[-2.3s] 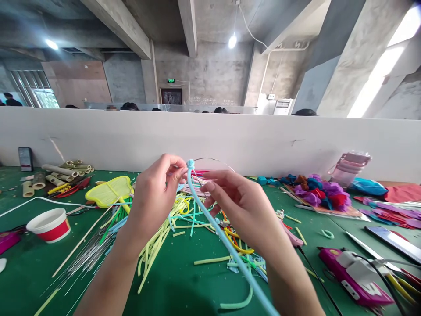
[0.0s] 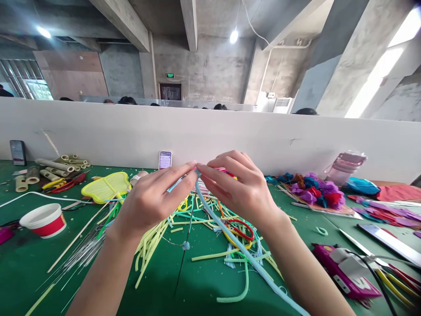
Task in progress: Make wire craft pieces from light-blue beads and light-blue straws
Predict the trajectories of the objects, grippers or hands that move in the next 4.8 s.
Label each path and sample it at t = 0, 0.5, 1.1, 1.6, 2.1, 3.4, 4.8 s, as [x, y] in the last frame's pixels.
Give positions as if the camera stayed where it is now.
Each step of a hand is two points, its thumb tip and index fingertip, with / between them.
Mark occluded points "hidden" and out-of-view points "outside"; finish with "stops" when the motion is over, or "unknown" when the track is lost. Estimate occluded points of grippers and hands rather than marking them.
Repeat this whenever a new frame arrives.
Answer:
wire hoop frame with light-blue beads: [192, 211] [193, 220] [204, 234] [206, 239] [208, 235] [210, 228] [213, 232]
long light-blue straw: [240, 246] [235, 244] [227, 185] [233, 195] [240, 192] [248, 172] [244, 178]
left hand: [187, 182]/[198, 176] [192, 182]/[199, 181] [200, 209]/[197, 211] [200, 209]/[198, 214] [202, 206]/[201, 209] [201, 200]/[201, 201] [210, 198]/[203, 199]
right hand: [208, 176]/[197, 170] [208, 180]/[198, 177] [202, 203]/[200, 206] [208, 204]/[208, 208] [211, 199]/[210, 199] [206, 200]/[205, 191] [212, 198]/[210, 192]

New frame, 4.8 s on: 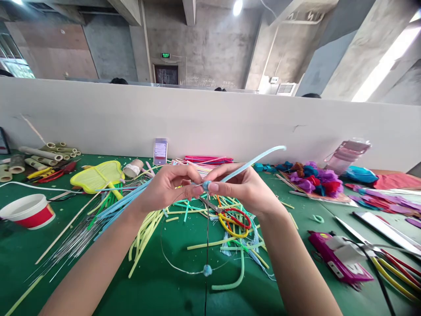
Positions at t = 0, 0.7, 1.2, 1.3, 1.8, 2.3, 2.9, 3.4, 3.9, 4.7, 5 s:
wire hoop frame with light-blue beads: [208, 228] [197, 236] [195, 232] [198, 232] [199, 230] [198, 222] [202, 205] [201, 221] [194, 215] [191, 198] [189, 197]
long light-blue straw: [247, 165] [236, 169] [238, 166] [243, 162] [239, 162] [236, 160] [257, 157] [257, 158] [237, 156] [228, 149] [244, 170]
left hand: [205, 189]/[198, 189] [197, 188]/[187, 195] [187, 187]/[189, 194] [191, 187]/[194, 192] [197, 190]/[193, 195] [194, 174]/[195, 187] [199, 171]/[193, 171] [198, 198]/[199, 182] [200, 179]/[196, 175] [191, 169]/[188, 165] [190, 168]/[186, 165]
right hand: [207, 189]/[206, 182] [195, 200]/[197, 194] [191, 194]/[194, 189] [194, 193]/[195, 189] [193, 190]/[197, 187] [197, 185]/[198, 178] [281, 131]/[262, 134] [272, 132]/[266, 126] [265, 142]/[256, 129] [240, 180]/[237, 181] [242, 183]/[243, 203]

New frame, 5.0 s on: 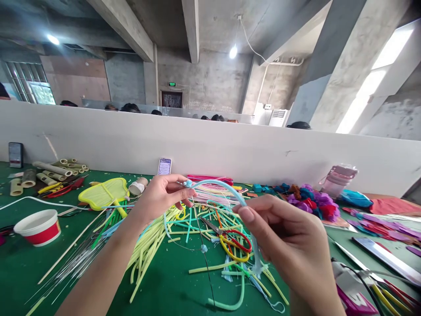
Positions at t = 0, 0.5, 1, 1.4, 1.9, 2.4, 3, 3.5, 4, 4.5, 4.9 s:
wire hoop frame with light-blue beads: [197, 217] [201, 223] [186, 214] [186, 215] [182, 235] [196, 222] [207, 205] [202, 241] [202, 241] [202, 223] [204, 221]
long light-blue straw: [239, 198] [222, 186] [225, 197] [227, 193] [224, 184] [220, 184] [234, 172] [243, 173] [242, 171] [235, 172] [239, 168]
left hand: [198, 192]/[194, 189] [194, 191]/[192, 188] [182, 177]/[184, 184] [182, 177]/[185, 182] [189, 186]/[189, 196] [197, 188]/[195, 197] [209, 184]/[206, 184] [210, 196]/[207, 205] [212, 195]/[211, 195] [212, 189]/[208, 194] [215, 191]/[209, 192]
right hand: [238, 208]/[239, 222] [224, 201]/[223, 203] [236, 192]/[222, 187] [211, 250]/[202, 240] [232, 188]/[228, 188] [224, 184]/[210, 190] [226, 169]/[215, 176] [230, 171]/[218, 183] [220, 172]/[211, 182] [214, 173]/[211, 186] [217, 170]/[213, 180]

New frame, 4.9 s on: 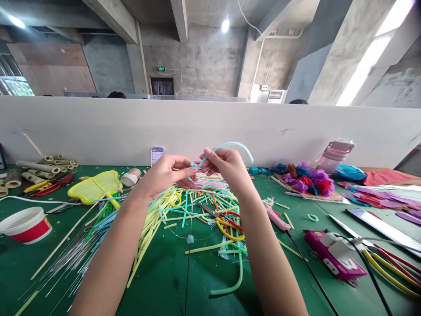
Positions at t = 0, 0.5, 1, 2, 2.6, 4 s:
wire hoop frame with light-blue beads: [192, 204] [196, 210] [194, 203] [188, 187] [184, 183] [159, 174]
long light-blue straw: [229, 144] [230, 142] [240, 131] [206, 107] [222, 128] [215, 135]
left hand: [203, 171]/[197, 174] [208, 174]/[203, 179] [206, 169]/[198, 174] [187, 162]/[186, 164] [184, 158]/[182, 153] [168, 143]/[170, 146]
right hand: [203, 148]/[202, 160] [202, 147]/[202, 162] [197, 153]/[196, 166] [197, 159]/[193, 158] [201, 160]/[198, 154] [227, 216]/[223, 213]

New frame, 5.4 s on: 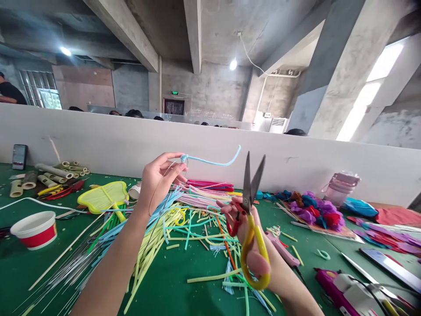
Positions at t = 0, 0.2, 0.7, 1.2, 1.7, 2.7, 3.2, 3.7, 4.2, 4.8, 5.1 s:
wire hoop frame with light-blue beads: [172, 186] [174, 186] [181, 188] [183, 190] [188, 189] [196, 188] [182, 186] [163, 179] [203, 183] stops
long light-blue straw: [220, 164] [224, 153] [236, 156] [237, 167] [242, 168] [229, 175] [237, 134] [217, 115] [249, 159] [249, 153] [255, 152]
scissors with yellow and red handles: [250, 218] [219, 196] [208, 191] [212, 196] [213, 194] [216, 197] [215, 189] [198, 202] [214, 198] [215, 200] [216, 201]
left hand: [187, 163]/[184, 156] [187, 162]/[183, 153] [190, 165]/[187, 161] [196, 169]/[194, 167] [194, 172]/[200, 171] [204, 175]/[204, 168] [185, 160]/[182, 153] [169, 154]/[166, 149] [205, 176]/[206, 167] [204, 179]/[209, 171] [206, 180]/[210, 172]
right hand: [244, 247]/[231, 201] [208, 200]/[218, 187] [199, 198]/[211, 183] [202, 202]/[208, 187] [203, 200]/[210, 187] [204, 194]/[209, 199] [189, 215]/[210, 185] [178, 216]/[194, 196] [195, 208]/[205, 196] [199, 216]/[205, 205] [203, 207]/[204, 202]

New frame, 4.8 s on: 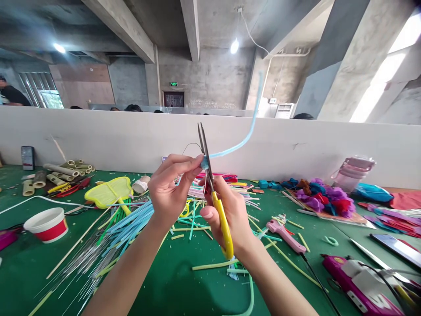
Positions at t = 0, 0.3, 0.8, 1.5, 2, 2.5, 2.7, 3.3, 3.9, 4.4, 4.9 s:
wire hoop frame with light-blue beads: [200, 174] [201, 175] [179, 176] [189, 208] [204, 179] [189, 187] [187, 186] [190, 189] [187, 189] [185, 193] [184, 193]
scissors with yellow and red handles: [213, 190] [215, 191] [219, 192] [223, 240] stops
left hand: [200, 168]/[204, 158] [202, 169]/[206, 160] [185, 153]/[184, 144] [210, 187]/[210, 182] [208, 167]/[210, 165] [216, 176]/[211, 185] [216, 178]/[211, 186] [217, 177]/[214, 188] [211, 197]/[205, 205] [209, 212]/[203, 221] [210, 216]/[203, 225]
right hand: [194, 207]/[204, 195] [199, 198]/[203, 193] [207, 190]/[218, 202] [223, 181]/[214, 194] [233, 171]/[229, 176] [218, 180]/[215, 188] [215, 183]/[214, 190] [215, 184]/[216, 190] [216, 189]/[212, 196] [213, 216]/[212, 216] [210, 225]/[211, 219]

